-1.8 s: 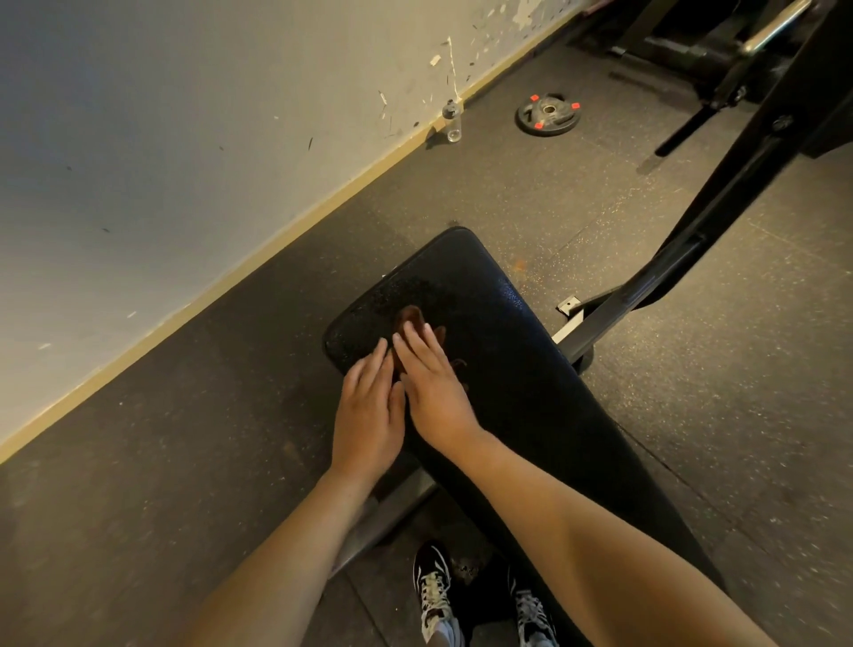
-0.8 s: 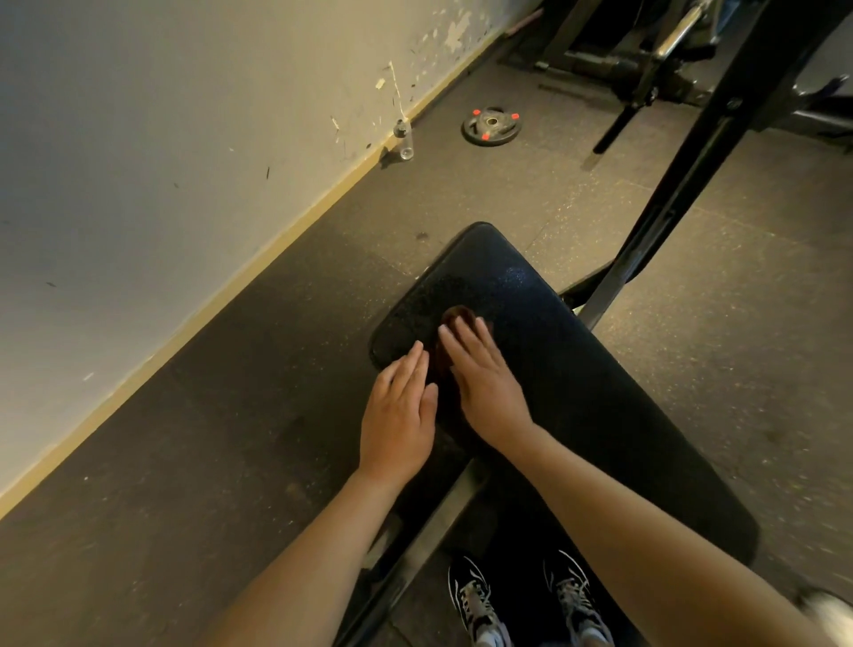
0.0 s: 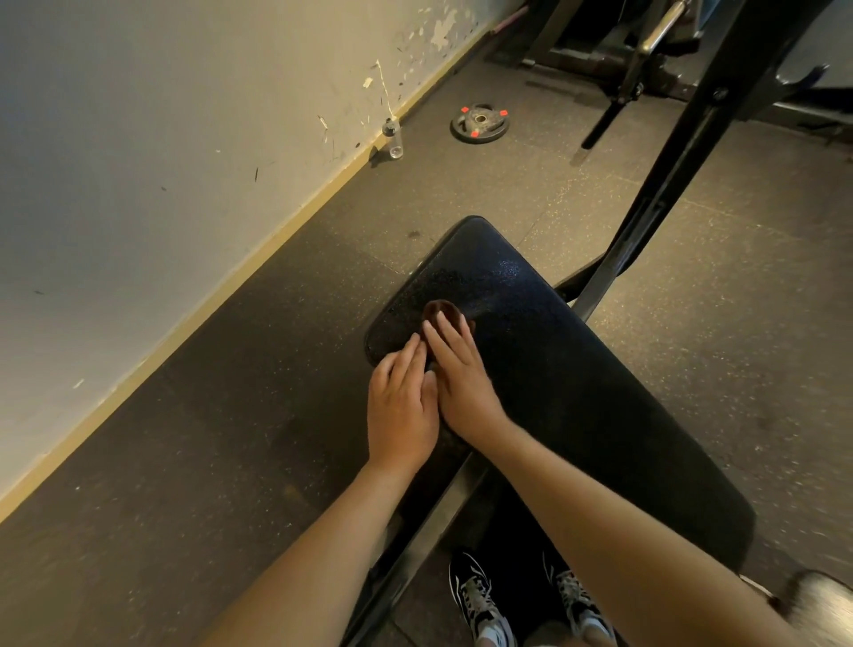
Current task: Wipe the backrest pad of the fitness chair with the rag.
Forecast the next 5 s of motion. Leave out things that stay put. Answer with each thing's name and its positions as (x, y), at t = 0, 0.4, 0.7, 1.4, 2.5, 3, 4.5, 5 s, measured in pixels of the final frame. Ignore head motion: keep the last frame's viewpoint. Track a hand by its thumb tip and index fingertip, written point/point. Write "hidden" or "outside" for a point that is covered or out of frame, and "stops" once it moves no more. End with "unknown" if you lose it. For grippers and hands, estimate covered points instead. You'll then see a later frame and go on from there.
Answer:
brown rag: (441, 315) (442, 308) (487, 296) (502, 312) (472, 296) (457, 302) (419, 294) (524, 275)
left hand: (428, 376)/(421, 343) (427, 380)/(420, 347) (426, 388)/(423, 353) (446, 361)/(445, 330) (442, 354)/(436, 322) (427, 357)/(421, 325) (411, 367)/(402, 335) (436, 343)/(431, 313)
right hand: (432, 366)/(426, 323) (434, 354)/(433, 312) (476, 318)/(489, 281) (478, 337)/(488, 298) (455, 349)/(448, 308) (440, 357)/(435, 316) (434, 322)/(425, 281) (522, 291)/(538, 260)

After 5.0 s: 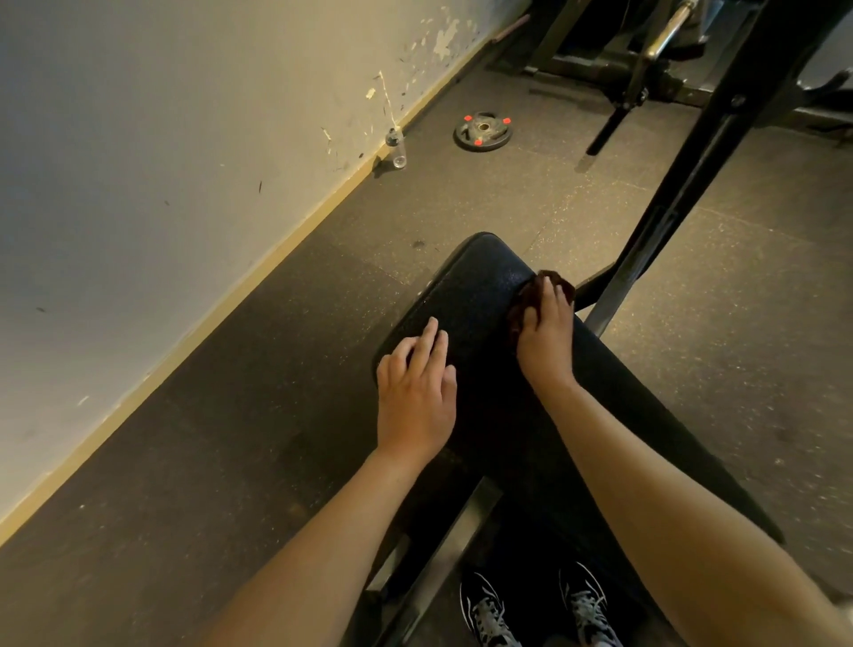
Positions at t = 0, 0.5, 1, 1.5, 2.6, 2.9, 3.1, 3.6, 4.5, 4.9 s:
brown rag: (536, 293) (519, 255) (493, 233) (498, 268) (476, 274) (430, 295) (416, 299) (532, 279) (466, 244) (454, 239)
left hand: (446, 369)/(439, 336) (444, 346)/(437, 312) (442, 339)/(434, 312) (453, 370)/(441, 339) (419, 395)/(401, 364) (408, 396)/(390, 366) (407, 388)/(388, 359) (457, 361)/(440, 333) (445, 345)/(432, 320) (413, 339)/(410, 313)
right hand: (534, 311)/(551, 277) (506, 277)/(518, 244) (478, 271)/(479, 234) (488, 307)/(498, 265) (454, 322)/(452, 281) (438, 347)/(421, 306) (415, 349)/(398, 313) (523, 322)/(519, 284) (458, 290)/(452, 248) (446, 282)/(443, 241)

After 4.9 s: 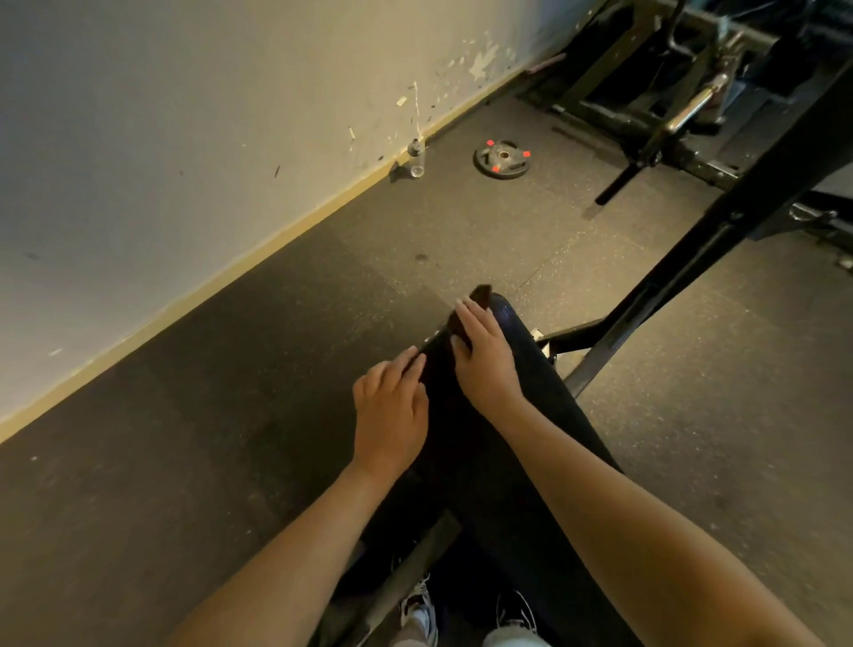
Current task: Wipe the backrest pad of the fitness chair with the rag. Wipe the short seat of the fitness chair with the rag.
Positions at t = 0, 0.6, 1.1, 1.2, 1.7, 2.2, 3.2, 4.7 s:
brown rag: (471, 302) (454, 317) (445, 348) (428, 360) (416, 384) (424, 377) outside outside
left hand: (417, 386)/(418, 359) (434, 341)/(435, 310) (443, 336)/(438, 321) (428, 346)/(423, 334) (416, 353)/(418, 343) (417, 348)/(417, 333) outside/(815, 646) outside
right hand: (456, 339)/(460, 301) (451, 318)/(455, 291) (472, 327)/(470, 305) (465, 338)/(465, 314) (452, 353)/(455, 326) (447, 361)/(448, 332) outside outside

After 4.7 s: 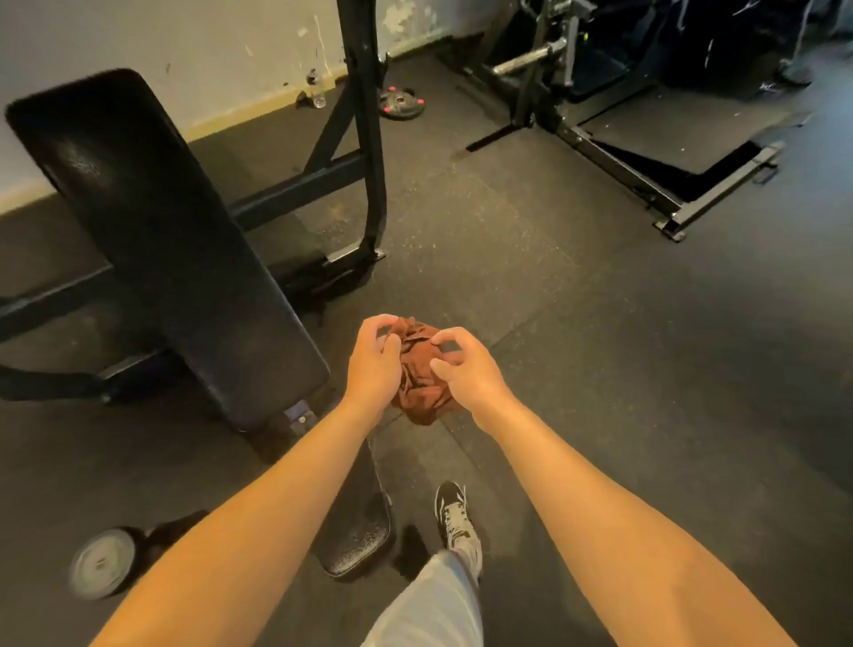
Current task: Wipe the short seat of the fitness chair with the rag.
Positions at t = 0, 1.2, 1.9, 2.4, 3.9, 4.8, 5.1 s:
brown rag: (420, 370) (224, 57) (90, 51) (27, 94) (5, 99) (22, 94) (32, 90)
left hand: (391, 335)/(397, 319) (209, 46)/(206, 43) (78, 85)/(71, 93) (37, 98)/(17, 103) (22, 100)/(10, 105) (21, 98)/(13, 109) (25, 91)/(15, 101)
right hand: (435, 361)/(430, 343) (219, 49)/(207, 37) (95, 50)/(82, 49) (26, 84)/(11, 93) (8, 92)/outside (24, 85)/(11, 94) (36, 82)/(24, 90)

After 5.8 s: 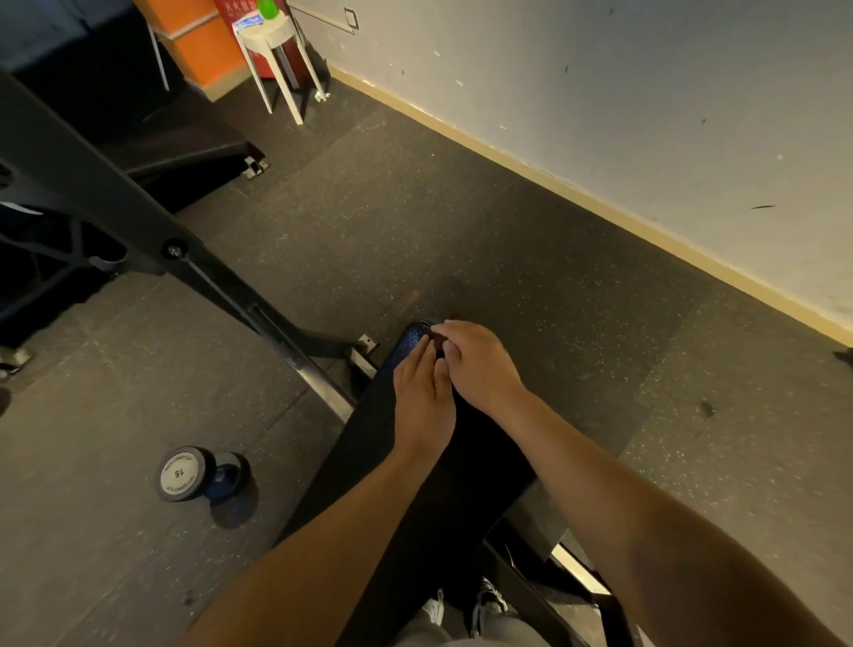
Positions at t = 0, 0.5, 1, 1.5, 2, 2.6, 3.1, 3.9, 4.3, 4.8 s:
brown rag: (439, 341) (426, 328) (420, 320) (484, 371) (514, 389) (549, 416) (566, 454) (528, 515) (562, 457) (555, 436)
left hand: (439, 358)/(436, 335) (432, 358)/(436, 341) (417, 358)/(413, 339) (457, 383)/(456, 361) (481, 406)/(475, 378) (516, 450)/(511, 413) (515, 481)/(519, 445) (514, 494)/(523, 458) (517, 488)/(523, 452) (525, 468)/(529, 431)
right hand: (449, 339)/(435, 325) (432, 336)/(416, 320) (431, 328)/(414, 313) (499, 372)/(483, 355) (527, 389)/(509, 379) (560, 426)/(544, 410) (576, 440)/(571, 421) (530, 512)/(531, 497) (549, 465)/(554, 447) (560, 447)/(552, 423)

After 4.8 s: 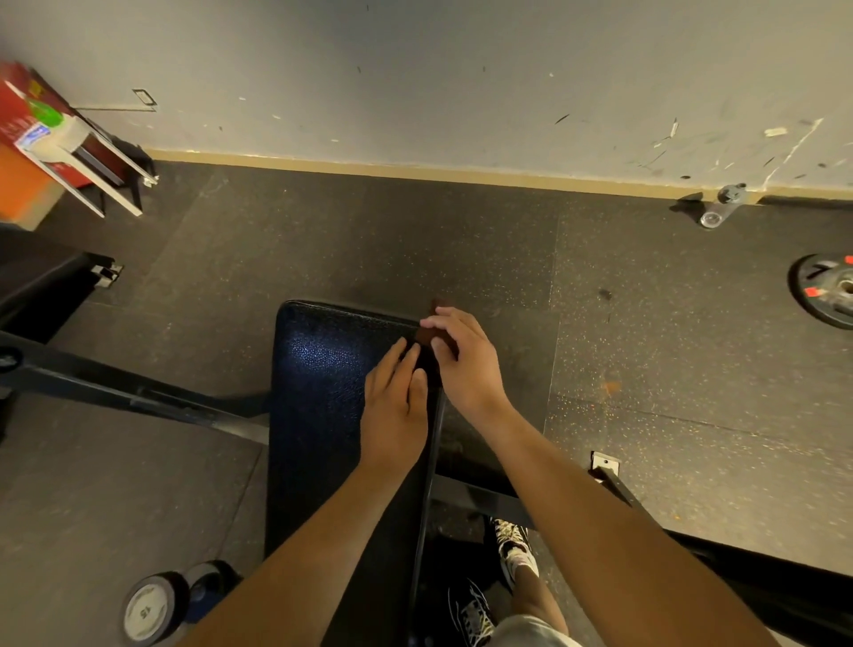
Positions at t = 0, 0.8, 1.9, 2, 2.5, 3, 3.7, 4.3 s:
brown rag: (432, 334) (446, 348) (280, 307) (291, 308) (378, 323) (439, 359) (446, 352) (457, 365)
left hand: (417, 371)/(413, 343) (404, 363)/(398, 335) (286, 335)/(278, 321) (296, 336)/(292, 320) (360, 350)/(353, 329) (420, 387)/(412, 357) (428, 415)/(426, 383) (426, 412)/(421, 382)
right hand: (441, 341)/(424, 324) (453, 346)/(450, 328) (289, 310)/(267, 298) (300, 310)/(282, 301) (388, 323)/(370, 311) (438, 364)/(432, 341) (447, 363)/(451, 331) (448, 361)/(450, 358)

